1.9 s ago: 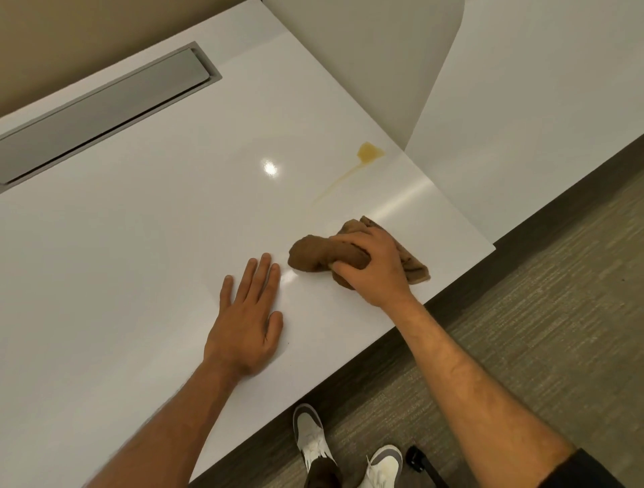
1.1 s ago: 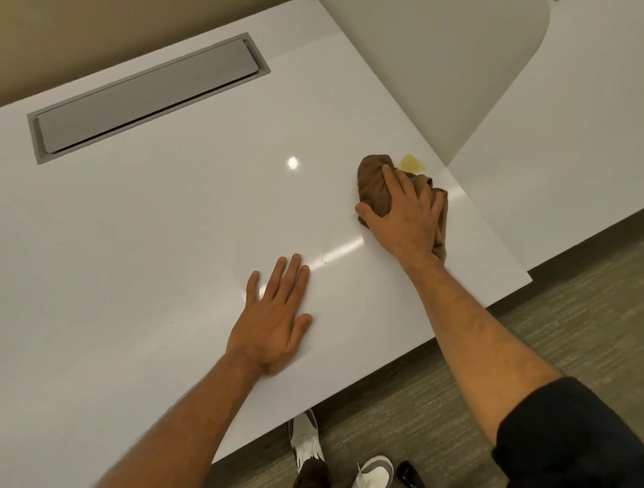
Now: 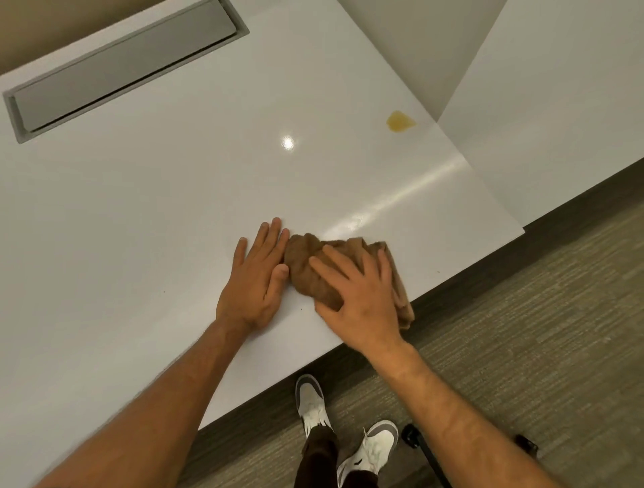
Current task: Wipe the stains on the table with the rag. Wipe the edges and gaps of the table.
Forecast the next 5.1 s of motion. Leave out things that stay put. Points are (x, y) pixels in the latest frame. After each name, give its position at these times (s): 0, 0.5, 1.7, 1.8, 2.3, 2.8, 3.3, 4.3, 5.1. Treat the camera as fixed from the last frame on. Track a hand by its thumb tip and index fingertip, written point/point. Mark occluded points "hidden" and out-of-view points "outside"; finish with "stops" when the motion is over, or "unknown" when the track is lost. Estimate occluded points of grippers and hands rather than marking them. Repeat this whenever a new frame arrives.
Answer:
brown cloth rag: (342, 272) (343, 308) (455, 190) (455, 181) (372, 115) (358, 199) (351, 121) (375, 341) (458, 332)
left hand: (283, 262)/(283, 229) (295, 270)/(285, 229) (307, 245)/(297, 196) (307, 244)/(296, 194) (308, 244)/(296, 194) (308, 243)/(296, 194) (306, 239)/(281, 186) (353, 293)/(353, 236) (438, 274)/(448, 231)
right hand: (312, 305)/(310, 265) (336, 334)/(323, 316) (436, 186)/(452, 174) (447, 166)/(454, 167) (354, 102)/(362, 96) (338, 221)/(349, 177) (321, 129)/(338, 99) (365, 366)/(361, 337) (459, 326)/(493, 311)

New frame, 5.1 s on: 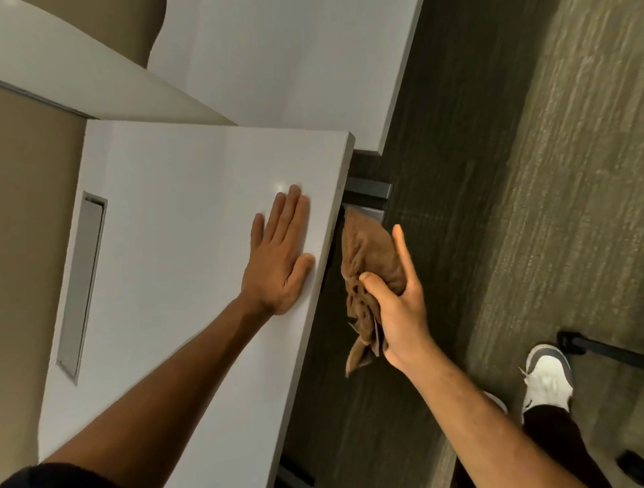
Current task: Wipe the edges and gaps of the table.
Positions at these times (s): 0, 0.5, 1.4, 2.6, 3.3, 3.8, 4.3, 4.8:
brown cloth rag: (368, 277) (336, 301) (333, 272) (348, 225) (375, 255) (349, 222) (323, 310) (343, 370)
right hand: (360, 273)/(389, 226) (334, 302)/(356, 270) (322, 284)/(341, 244) (341, 241)/(354, 189) (374, 261)/(390, 210) (343, 239)/(354, 179) (317, 344)/(321, 287) (355, 386)/(336, 335)

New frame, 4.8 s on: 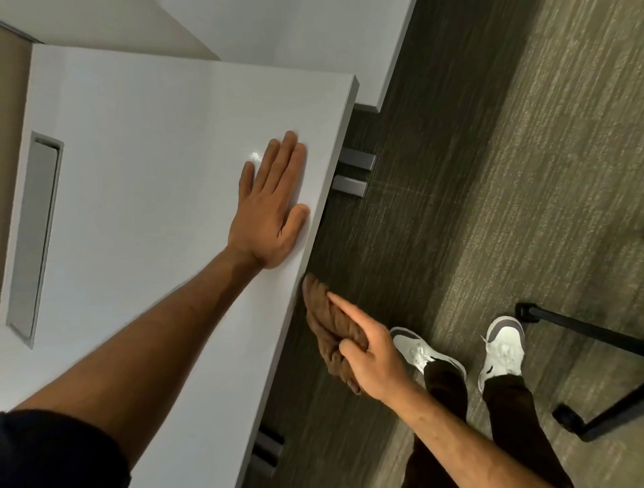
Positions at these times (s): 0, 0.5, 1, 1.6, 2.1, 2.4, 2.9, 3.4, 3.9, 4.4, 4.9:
brown cloth rag: (332, 327) (331, 163) (345, 111) (361, 94) (347, 28) (314, 32) (267, 67) (289, 69) (310, 60) (290, 66) (337, 71)
left hand: (305, 197)/(296, 145) (307, 196)/(297, 148) (306, 200)/(297, 148) (306, 198)/(300, 148) (278, 87)/(233, 85) (281, 90)/(235, 87) (281, 85)/(237, 90) (281, 86)/(236, 90) (280, 84)/(235, 88) (281, 88)/(235, 89) (283, 95)/(235, 90)
right hand: (343, 342)/(327, 293) (329, 193)/(337, 131) (345, 146)/(326, 78) (381, 105)/(339, 66) (357, 28)/outside (290, 27)/(279, 17) (251, 62)/(233, 61) (281, 74)/(259, 61) (294, 57)/(274, 47) (283, 73)/(255, 55) (333, 85)/(300, 58)

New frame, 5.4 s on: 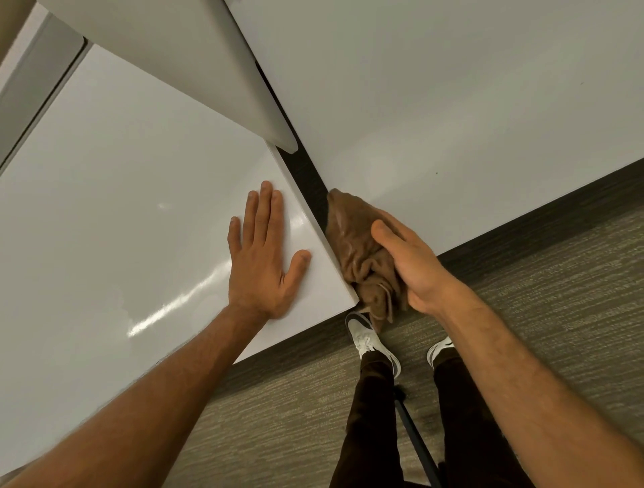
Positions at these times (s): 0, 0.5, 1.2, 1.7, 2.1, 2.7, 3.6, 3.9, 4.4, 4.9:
brown cloth rag: (362, 252) (327, 230) (379, 343) (335, 259) (349, 315) (239, 291) (184, 151) (133, 170) (152, 230) (239, 267)
left hand: (303, 244)/(272, 193) (305, 243)/(274, 193) (305, 244)/(273, 192) (305, 244)/(274, 194) (305, 246)/(273, 194) (168, 304)/(152, 256) (168, 299)/(143, 260) (167, 299)/(142, 260) (160, 300)/(139, 260) (159, 301)/(136, 262)
right hand: (367, 223)/(355, 215) (318, 220)/(311, 193) (382, 317)/(374, 298) (329, 250)/(324, 224) (349, 302)/(351, 283) (215, 304)/(238, 248) (160, 190)/(169, 122) (123, 217)/(108, 162) (140, 261)/(131, 228) (241, 297)/(222, 262)

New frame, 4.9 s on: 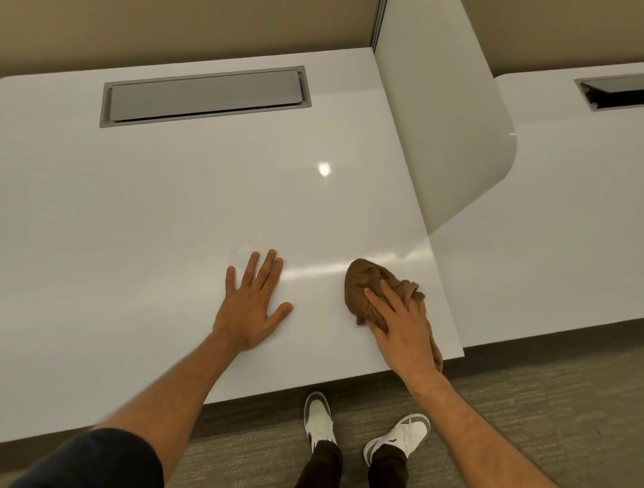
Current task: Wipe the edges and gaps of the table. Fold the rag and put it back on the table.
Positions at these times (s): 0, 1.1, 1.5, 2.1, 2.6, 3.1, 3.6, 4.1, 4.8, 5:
brown cloth rag: (384, 300) (447, 412) (394, 404) (218, 295) (238, 268) (187, 218) (138, 186) (108, 207) (204, 225) (191, 239)
left hand: (288, 301)/(276, 260) (377, 391)/(367, 348) (326, 330)/(326, 312) (203, 278)/(237, 222) (188, 242)/(190, 187) (159, 212)/(172, 195) outside/(26, 105) outside (101, 203)/(97, 175) (129, 186)/(115, 174)
right hand: (371, 323)/(369, 291) (507, 356)/(419, 362) (420, 370)/(410, 294) (208, 252)/(232, 254) (228, 164)/(200, 182) (189, 90)/(127, 103) (258, 91)/(222, 96) (224, 187)/(232, 198) (270, 161)/(272, 190) (259, 170)/(256, 188)

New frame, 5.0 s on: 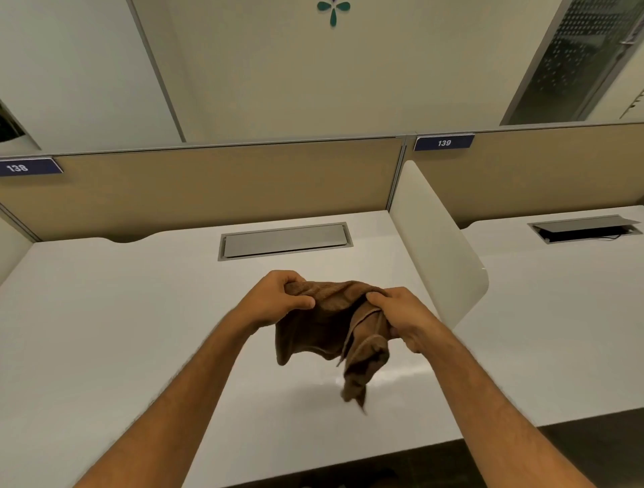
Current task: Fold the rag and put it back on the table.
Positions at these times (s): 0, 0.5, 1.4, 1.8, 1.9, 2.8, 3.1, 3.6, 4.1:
brown cloth rag: (337, 324) (347, 309) (329, 310) (331, 307) (332, 306) (347, 308) (349, 316) (380, 303) (394, 282)
left hand: (316, 299)/(310, 294) (343, 334)/(356, 317) (328, 295)/(327, 286) (320, 304)/(322, 283) (316, 301)/(317, 285) (333, 295)/(316, 269) (344, 321)/(334, 286) (375, 296)/(356, 280) (385, 290)/(369, 270)
right hand: (369, 292)/(363, 299) (336, 296)/(343, 293) (363, 292)/(336, 295) (334, 320)/(353, 270) (338, 315)/(346, 273) (352, 309)/(352, 288) (355, 310)/(354, 292) (394, 291)/(398, 280) (405, 283)/(407, 270)

